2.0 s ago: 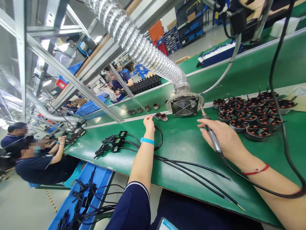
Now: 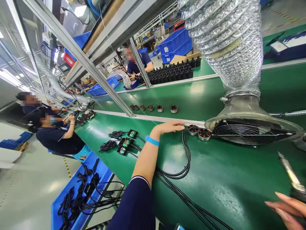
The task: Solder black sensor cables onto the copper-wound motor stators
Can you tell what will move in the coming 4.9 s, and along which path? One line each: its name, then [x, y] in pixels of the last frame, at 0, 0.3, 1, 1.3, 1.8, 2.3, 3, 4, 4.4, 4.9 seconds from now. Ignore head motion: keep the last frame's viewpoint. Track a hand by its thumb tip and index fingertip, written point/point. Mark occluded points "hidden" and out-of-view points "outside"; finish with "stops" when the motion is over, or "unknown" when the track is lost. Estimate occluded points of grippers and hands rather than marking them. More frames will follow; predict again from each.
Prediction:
soldering iron: hidden hidden outside outside hidden outside [284, 211] [280, 211] [280, 215] outside
copper-wound motor stator: [174, 109] [174, 109] [165, 108] [185, 113] outside [302, 189] [264, 197] [267, 195] [266, 197] [277, 197]
copper-wound motor stator: [160, 109] [158, 107] [158, 109] [171, 115] [287, 178] hidden hidden hidden hidden hidden
thin solder wire: [151, 119] [151, 119] [151, 119] [151, 119] [151, 119] [151, 117] [166, 127] [169, 128] [166, 127] [162, 137]
left hand: [183, 128]/[184, 127] [164, 109]/[163, 106] [169, 109]/[165, 108] [174, 115]/[174, 114] outside [176, 134]/[179, 131] [259, 184]/[241, 185] [262, 183]/[246, 182] [258, 197]/[247, 198] [245, 216]/[241, 213]

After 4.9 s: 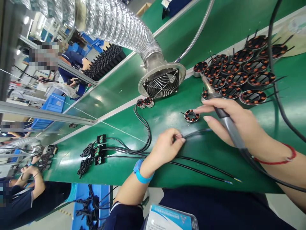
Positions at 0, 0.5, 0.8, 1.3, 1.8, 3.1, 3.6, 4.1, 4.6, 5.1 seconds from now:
soldering iron: [225, 118] [231, 122] [228, 122] [227, 120] [223, 125] [223, 128] [224, 125] [220, 125] [220, 123] [195, 120]
thin solder wire: [112, 127] [112, 122] [120, 125] [117, 111] [108, 119] [118, 116] [119, 115] [119, 116] [116, 114] [112, 114]
left hand: [186, 140]/[184, 140] [185, 134]/[185, 140] [190, 137]/[187, 144] [193, 122]/[192, 131] [201, 131]/[193, 135] [177, 117]/[178, 120] stops
right hand: [205, 117]/[199, 102] [202, 122]/[207, 106] [202, 124]/[206, 107] [202, 123]/[206, 106] [198, 128]/[202, 116] [201, 124]/[198, 122] [204, 120]/[202, 117] [197, 122]/[194, 113] [197, 116]/[190, 106] [183, 116]/[177, 108]

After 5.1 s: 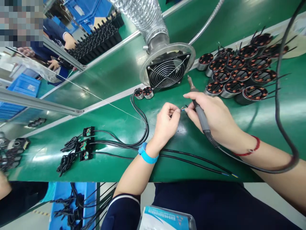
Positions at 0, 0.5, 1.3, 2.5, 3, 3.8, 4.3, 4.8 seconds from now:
soldering iron: [200, 112] [206, 110] [205, 111] [227, 135] [225, 136] [226, 123] [201, 112] [201, 111]
thin solder wire: [105, 101] [104, 98] [106, 100] [116, 103] [118, 103] [118, 103] [115, 102] [113, 104]
right hand: [187, 108]/[181, 99] [190, 108]/[187, 93] [188, 111]/[184, 96] [206, 128]/[206, 126] [203, 129]/[203, 126] [205, 118]/[201, 100] [189, 112]/[181, 100] [188, 114]/[184, 99]

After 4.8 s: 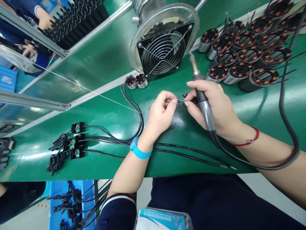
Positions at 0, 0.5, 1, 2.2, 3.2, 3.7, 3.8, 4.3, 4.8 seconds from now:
soldering iron: [203, 99] [207, 99] [208, 106] [245, 126] [238, 127] [240, 115] [243, 111] [213, 99] [202, 103]
thin solder wire: [98, 95] [106, 85] [103, 91] [106, 95] [109, 98] [108, 98] [108, 97] [105, 95] [100, 96]
left hand: [175, 98]/[176, 101] [180, 102]/[184, 105] [178, 102]/[181, 106] [176, 102]/[180, 105] [177, 102]/[180, 103] [177, 101]/[180, 102] [177, 101]/[180, 102] [176, 101]/[179, 102] [176, 99]/[175, 105]
right hand: [187, 103]/[184, 86] [186, 102]/[186, 82] [195, 103]/[183, 89] [212, 120]/[215, 113] [209, 121]/[210, 118] [210, 112]/[208, 97] [211, 106]/[206, 88] [194, 103]/[188, 86] [189, 102]/[179, 90]

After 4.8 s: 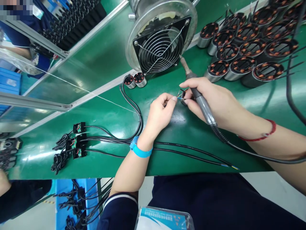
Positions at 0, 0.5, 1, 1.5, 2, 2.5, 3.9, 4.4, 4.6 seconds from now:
soldering iron: [201, 101] [200, 102] [201, 100] [209, 96] [209, 100] [209, 99] [198, 112] [209, 104] [200, 106]
copper-wound motor stator: [187, 98] [188, 98] [188, 100] [192, 100] [193, 110] [193, 112] [191, 109] [188, 110] [186, 109]
thin solder wire: [98, 96] [96, 97] [97, 96] [97, 94] [96, 95] [96, 94] [92, 93] [92, 96] [89, 94]
left hand: [175, 97]/[174, 103] [179, 96]/[173, 104] [180, 97]/[174, 105] [179, 99]/[175, 105] [183, 99]/[177, 105] [185, 100]/[177, 105] [183, 102]/[181, 107] [180, 101]/[177, 107] [180, 101]/[176, 107]
right hand: [187, 100]/[177, 88] [184, 101]/[176, 88] [183, 102]/[180, 86] [189, 98]/[185, 80] [187, 100]/[182, 82] [187, 102]/[180, 82] [187, 108]/[174, 104] [184, 105]/[176, 92] [182, 103]/[172, 95]

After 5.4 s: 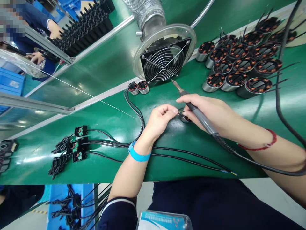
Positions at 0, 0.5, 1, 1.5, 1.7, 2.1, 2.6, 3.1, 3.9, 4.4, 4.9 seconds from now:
soldering iron: [200, 116] [202, 113] [197, 116] [195, 115] [198, 114] [197, 112] [203, 109] [208, 115] [214, 95] [196, 120] [193, 118]
copper-wound motor stator: [186, 116] [186, 116] [187, 117] [186, 115] [187, 115] [187, 113] [175, 108] [144, 96] stops
copper-wound motor stator: [213, 82] [213, 82] [213, 82] [213, 82] [213, 82] [213, 82] [213, 82] [213, 82] [210, 85] [179, 112] [181, 112]
black sensor cable: [130, 145] [128, 145] [130, 145] [128, 145] [128, 145] [128, 146] [124, 147] stops
thin solder wire: [98, 99] [97, 105] [99, 98] [98, 99] [98, 98] [97, 97] [89, 94] [89, 90] [91, 94] [88, 95] [90, 90]
left hand: [179, 109]/[176, 114] [182, 106]/[174, 113] [183, 106]/[175, 113] [178, 106]/[174, 113] [180, 106]/[175, 113] [175, 104]/[174, 111] [159, 100]/[161, 103] [159, 101]/[158, 94] [175, 115]/[178, 116] [174, 107]/[166, 114] [172, 111]/[174, 115]
right hand: [184, 110]/[176, 103] [185, 110]/[178, 98] [182, 111]/[174, 100] [185, 112]/[177, 101] [182, 110]/[179, 100] [180, 114]/[178, 98] [187, 106]/[183, 93] [187, 110]/[181, 97] [209, 92]/[208, 80] [185, 114]/[178, 111] [181, 115]/[175, 107]

